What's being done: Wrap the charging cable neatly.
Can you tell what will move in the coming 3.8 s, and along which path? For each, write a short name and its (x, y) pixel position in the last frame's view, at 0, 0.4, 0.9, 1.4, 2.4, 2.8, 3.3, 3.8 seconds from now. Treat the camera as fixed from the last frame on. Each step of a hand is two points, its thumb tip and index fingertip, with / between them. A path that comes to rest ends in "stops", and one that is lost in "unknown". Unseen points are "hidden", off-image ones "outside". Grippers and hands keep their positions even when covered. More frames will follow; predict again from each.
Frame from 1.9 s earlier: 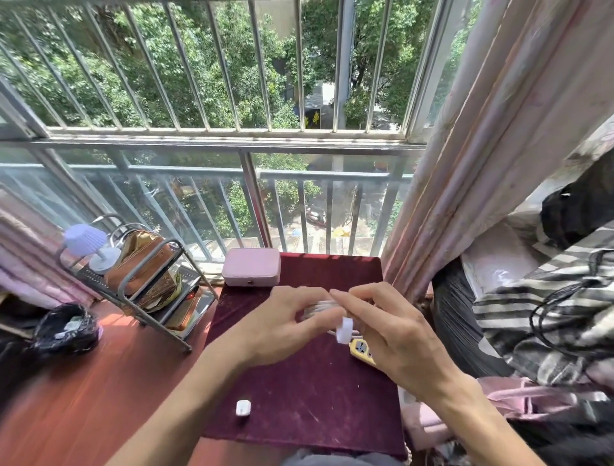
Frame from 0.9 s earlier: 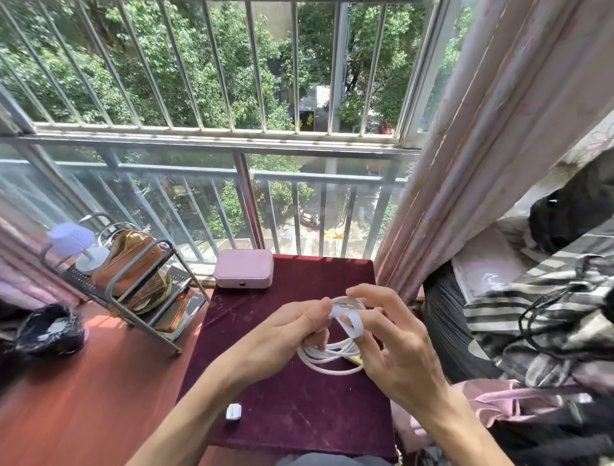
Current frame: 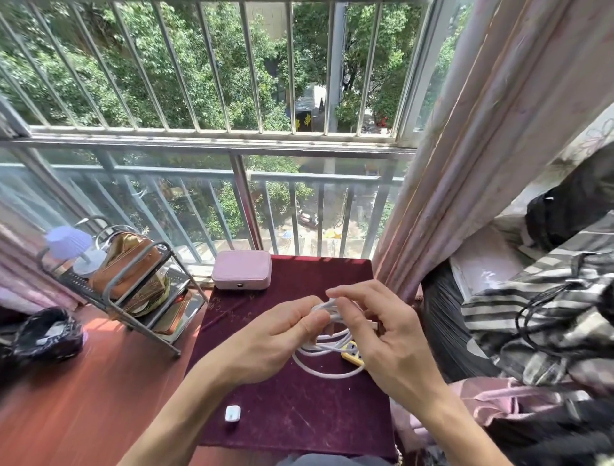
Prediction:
coiled white charging cable: (329, 342) (334, 333) (339, 335) (339, 334) (343, 348) (343, 352) (352, 338) (351, 335)
left hand: (330, 311)/(321, 340) (329, 301)/(319, 333) (334, 301)/(338, 332) (335, 302)/(343, 328) (340, 317)/(355, 323) (342, 322)/(354, 329) (349, 307)/(350, 326) (329, 316)/(345, 335)
right hand: (341, 302)/(328, 296) (331, 337)/(327, 295) (328, 322)/(341, 293) (337, 315)/(341, 305) (350, 303)/(351, 307) (348, 313)/(345, 312) (358, 302)/(348, 312) (355, 299)/(345, 308)

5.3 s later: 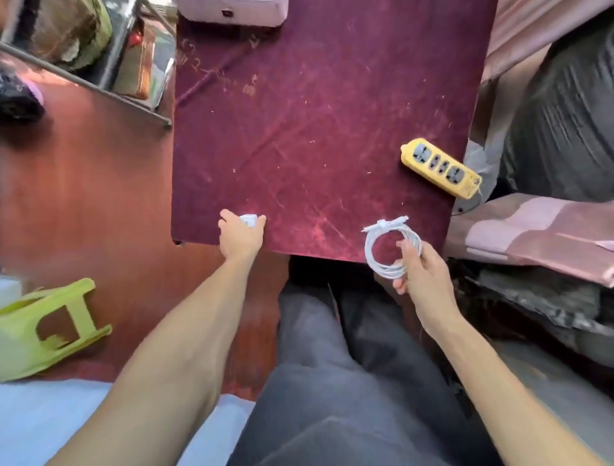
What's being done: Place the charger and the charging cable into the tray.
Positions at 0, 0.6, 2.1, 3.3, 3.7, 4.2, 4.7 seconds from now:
coiled white charging cable: (391, 248) (418, 266) outside outside outside outside outside
small white charger plug: (248, 221) (261, 248) outside outside outside outside outside
left hand: (264, 218)/(232, 221) (278, 251)/(276, 252) outside outside outside outside outside
right hand: (407, 241)/(395, 251) (433, 258)/(417, 264) outside outside outside outside outside

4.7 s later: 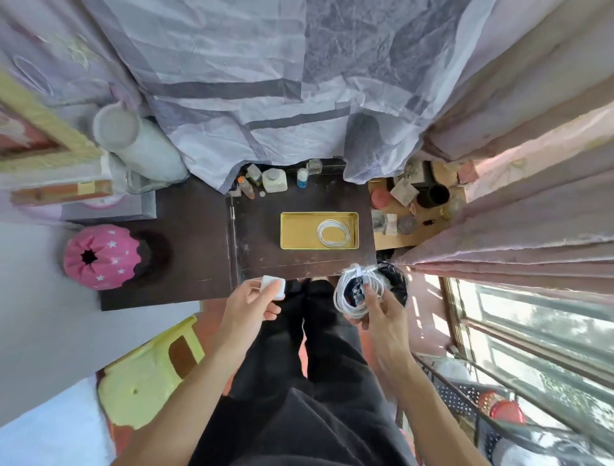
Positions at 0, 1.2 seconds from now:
coiled white charging cable: (359, 291) (333, 229)
small white charger plug: (273, 287) (286, 268)
left hand: (274, 281)/(272, 284) (289, 274)/(285, 266)
right hand: (367, 289)/(360, 301) (339, 235)/(341, 240)

